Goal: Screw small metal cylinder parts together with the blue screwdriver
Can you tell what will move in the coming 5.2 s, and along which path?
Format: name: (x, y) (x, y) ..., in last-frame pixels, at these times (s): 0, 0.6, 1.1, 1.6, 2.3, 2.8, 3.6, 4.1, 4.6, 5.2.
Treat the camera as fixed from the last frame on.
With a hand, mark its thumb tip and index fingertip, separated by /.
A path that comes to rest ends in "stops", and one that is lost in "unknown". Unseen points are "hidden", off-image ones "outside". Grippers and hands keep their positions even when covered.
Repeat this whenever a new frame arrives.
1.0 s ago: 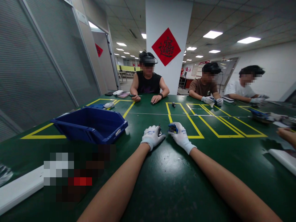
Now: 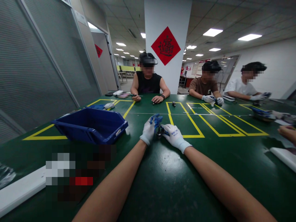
left hand: (157, 117)/(158, 114) (162, 121)/(163, 118) (161, 126)/(162, 123) (160, 125)/(162, 124) (161, 134)/(160, 128) (158, 132)/(159, 129) (155, 131)/(158, 129) (157, 131)/(158, 124) (157, 131)/(159, 125) (159, 133)/(160, 123)

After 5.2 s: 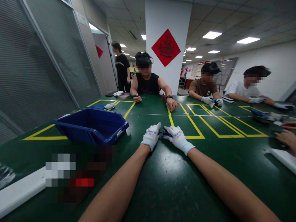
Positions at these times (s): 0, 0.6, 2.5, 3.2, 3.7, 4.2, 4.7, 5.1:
metal cylinder base with shaft: (161, 133) (161, 133) (161, 134) (157, 118) (156, 114) stops
black cylinder housing: (166, 133) (165, 132) (163, 132) (158, 115) (157, 111) (158, 110) (160, 106) (159, 105)
right hand: (164, 137)/(165, 128) (164, 137)/(165, 127) (160, 137)/(162, 130) (157, 117)/(160, 114) (156, 112)/(159, 109) (155, 112)/(157, 110) (156, 107)/(159, 103) unknown

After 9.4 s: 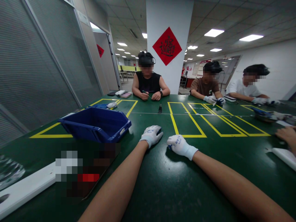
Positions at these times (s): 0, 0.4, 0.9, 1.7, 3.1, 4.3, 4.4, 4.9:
left hand: (163, 133)/(161, 128) (164, 130)/(163, 127) (177, 135)/(178, 133) (159, 125)/(158, 120) (162, 132)/(158, 130) (162, 132)/(158, 130) (162, 132)/(157, 129) (161, 129)/(159, 127)
right hand: (171, 144)/(170, 147) (174, 141)/(169, 141) (175, 135)/(170, 123) (169, 136)/(169, 124) (169, 137)/(167, 133) stops

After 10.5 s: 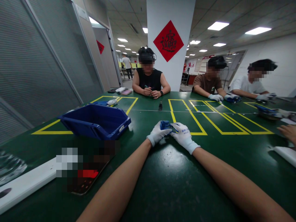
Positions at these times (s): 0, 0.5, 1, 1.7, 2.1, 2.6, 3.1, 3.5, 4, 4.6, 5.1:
metal cylinder base with shaft: hidden hidden hidden hidden hidden hidden (215, 130) (216, 130) (174, 131) (167, 136) (167, 133)
black cylinder housing: hidden hidden hidden hidden hidden hidden (217, 126) (219, 126) (176, 128) (204, 120) (231, 127)
left hand: (171, 130)/(168, 123) (170, 125)/(168, 128) (172, 129)/(172, 131) (161, 121)/(160, 125) (165, 127)/(163, 127) (173, 132)/(171, 132) (164, 125)/(163, 126) (161, 125)/(161, 121) (166, 128)/(164, 126) (165, 124)/(164, 124) (173, 134)/(168, 130)
right hand: (171, 132)/(171, 125) (170, 131)/(171, 122) (169, 133)/(171, 122) (168, 131)/(175, 136) (168, 132)/(174, 137) (169, 136)/(172, 135) (178, 131)/(182, 126) (217, 124)/(228, 122) (174, 130)/(175, 126) (200, 121)/(204, 117) (226, 125)/(231, 125)

